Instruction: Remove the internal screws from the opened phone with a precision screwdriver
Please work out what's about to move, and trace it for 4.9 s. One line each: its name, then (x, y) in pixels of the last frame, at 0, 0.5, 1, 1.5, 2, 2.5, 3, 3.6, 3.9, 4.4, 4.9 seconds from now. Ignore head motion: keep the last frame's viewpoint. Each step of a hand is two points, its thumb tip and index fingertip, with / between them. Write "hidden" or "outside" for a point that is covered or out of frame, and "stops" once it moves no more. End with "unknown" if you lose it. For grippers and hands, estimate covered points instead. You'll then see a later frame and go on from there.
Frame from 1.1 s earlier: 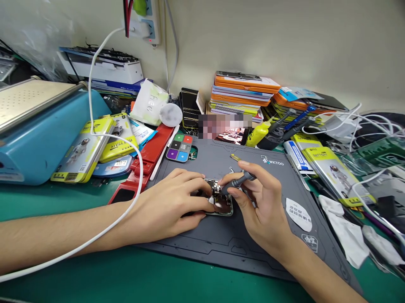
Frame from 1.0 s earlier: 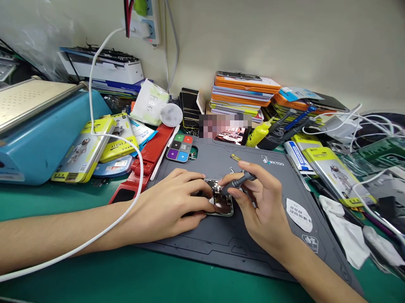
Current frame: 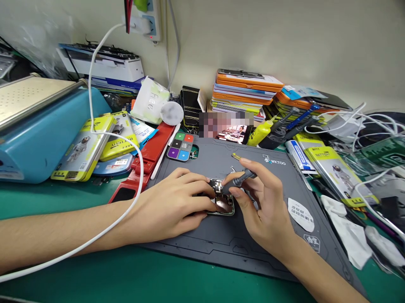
grey precision screwdriver: (237, 181) (231, 183) (233, 184) (234, 184) (240, 191) (244, 187) (239, 187) (237, 187) (237, 188) (240, 185) (238, 182)
opened phone: (209, 198) (209, 198) (211, 197) (211, 197) (207, 194) (203, 194) stops
left hand: (206, 210)/(223, 212) (207, 211)/(219, 212) (207, 211)/(220, 211) (208, 206)/(215, 207) (211, 204)/(210, 205) (213, 225)/(211, 226) (210, 225)/(208, 228) stops
right hand: (233, 189)/(241, 160) (232, 192)/(233, 161) (238, 194)/(238, 162) (233, 195)/(240, 162) (239, 201)/(252, 169) (240, 199)/(257, 163) (236, 199)/(246, 164) (232, 200)/(241, 167) (239, 205)/(237, 170) (235, 195)/(249, 161) (235, 192)/(247, 159)

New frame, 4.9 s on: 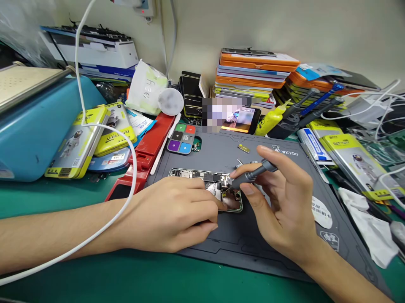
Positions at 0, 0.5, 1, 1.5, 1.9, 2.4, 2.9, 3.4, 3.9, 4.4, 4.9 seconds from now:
grey precision screwdriver: (249, 176) (248, 176) (242, 180) (244, 181) (244, 180) (263, 164) (266, 174) (258, 175) (254, 174) (252, 175) (267, 169)
left hand: (217, 224)/(212, 226) (217, 223)/(212, 225) (217, 224)/(214, 225) (220, 220)/(218, 221) (216, 209)/(206, 216) (223, 195)/(210, 201) (216, 197)/(218, 202) (217, 198)/(221, 203) (218, 199)/(221, 203) (219, 202)/(220, 206) (218, 194)/(223, 201)
right hand: (245, 187)/(261, 148) (241, 188)/(257, 148) (252, 187)/(247, 154) (252, 187)/(244, 156) (243, 189)/(248, 155) (271, 163)/(282, 133) (272, 176)/(284, 142) (267, 179)/(277, 145) (264, 174)/(266, 141) (263, 176)/(263, 142) (278, 168)/(279, 135)

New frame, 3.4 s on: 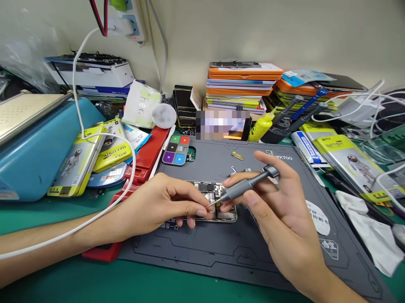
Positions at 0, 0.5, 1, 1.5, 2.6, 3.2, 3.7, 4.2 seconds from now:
grey precision screwdriver: (243, 186) (240, 184) (239, 186) (253, 179) (259, 194) (241, 195) (236, 196) (234, 194)
left hand: (208, 210)/(212, 214) (208, 211)/(212, 215) (209, 214)/(211, 217) (208, 205)/(214, 212) (209, 119)/(211, 99) (211, 152)/(206, 155) (209, 154)/(205, 158) (207, 164)/(204, 167)
right hand: (252, 189)/(258, 156) (249, 185)/(250, 152) (248, 186)/(248, 153) (262, 178)/(261, 146) (255, 194)/(268, 156) (233, 206)/(240, 176) (228, 203)/(231, 172) (243, 198)/(227, 171)

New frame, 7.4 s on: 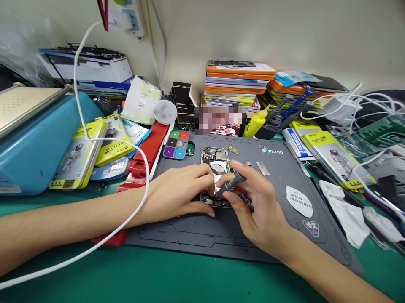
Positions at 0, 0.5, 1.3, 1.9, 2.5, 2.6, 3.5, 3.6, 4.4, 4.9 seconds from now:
grey precision screwdriver: (229, 185) (223, 190) (229, 188) (229, 187) (235, 180) (235, 180) (230, 182) (229, 184) (229, 184) (226, 189)
left hand: (216, 212)/(218, 192) (215, 208)/(216, 190) (212, 198)/(211, 196) (212, 199)/(213, 196) (212, 199)/(212, 197) (212, 199)/(211, 197) (210, 193)/(212, 195) stops
right hand: (226, 195)/(234, 162) (221, 199)/(227, 170) (222, 198)/(226, 169) (223, 198)/(230, 168) (230, 190)/(241, 154) (231, 190)/(243, 154) (230, 192)/(236, 157) (228, 194)/(235, 159) (227, 196)/(236, 161) (231, 201)/(227, 169)

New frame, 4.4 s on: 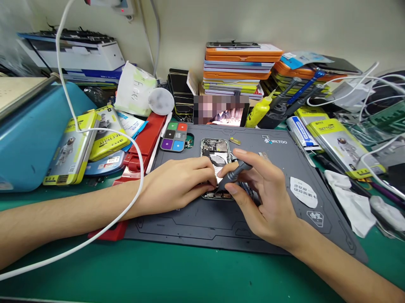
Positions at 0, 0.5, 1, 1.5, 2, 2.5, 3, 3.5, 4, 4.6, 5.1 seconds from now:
grey precision screwdriver: (231, 176) (228, 181) (237, 170) (228, 178) (223, 179) (222, 180) (223, 179) (219, 186) (221, 183) (250, 164) (262, 159)
left hand: (212, 185)/(217, 187) (212, 185)/(214, 188) (213, 190)/(214, 190) (210, 168)/(211, 173) (207, 163)/(203, 172) (208, 164)/(203, 171) (207, 164)/(203, 172) (208, 162)/(205, 168) (212, 178)/(213, 182) (215, 185)/(215, 188) (215, 178)/(215, 183)
right hand: (229, 188)/(240, 151) (234, 193)/(230, 159) (236, 179)/(245, 142) (226, 191)/(233, 156) (224, 192)/(227, 158) (225, 192)/(228, 159) (224, 190)/(225, 157) (226, 203)/(216, 173) (216, 197)/(225, 161) (244, 172)/(265, 134) (259, 163)/(274, 131)

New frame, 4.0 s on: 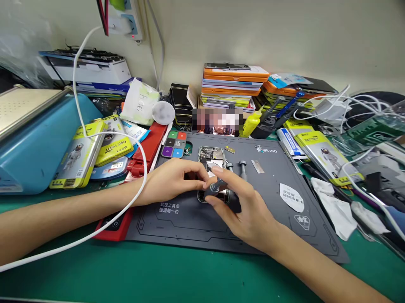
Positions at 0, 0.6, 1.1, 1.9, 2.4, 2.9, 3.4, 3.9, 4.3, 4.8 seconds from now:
grey precision screwdriver: (215, 186) (240, 170) (250, 166) (248, 164) (247, 163) (256, 157) (251, 162) (239, 165) (223, 172) (219, 171)
left hand: (208, 183)/(209, 187) (211, 189)/(211, 192) (210, 183)/(211, 187) (211, 191)/(210, 194) (209, 189)/(208, 189) (209, 180)/(209, 184) (205, 170)/(196, 181) (206, 170)/(196, 180) (204, 169)/(193, 179) (203, 172)/(195, 181)
right hand: (211, 199)/(218, 167) (235, 177)/(251, 145) (248, 169)/(258, 142) (246, 163)/(255, 139) (245, 164)/(254, 139) (252, 155)/(254, 134) (249, 155)/(247, 136) (237, 164)/(248, 137) (218, 181)/(226, 151) (214, 181)/(220, 151)

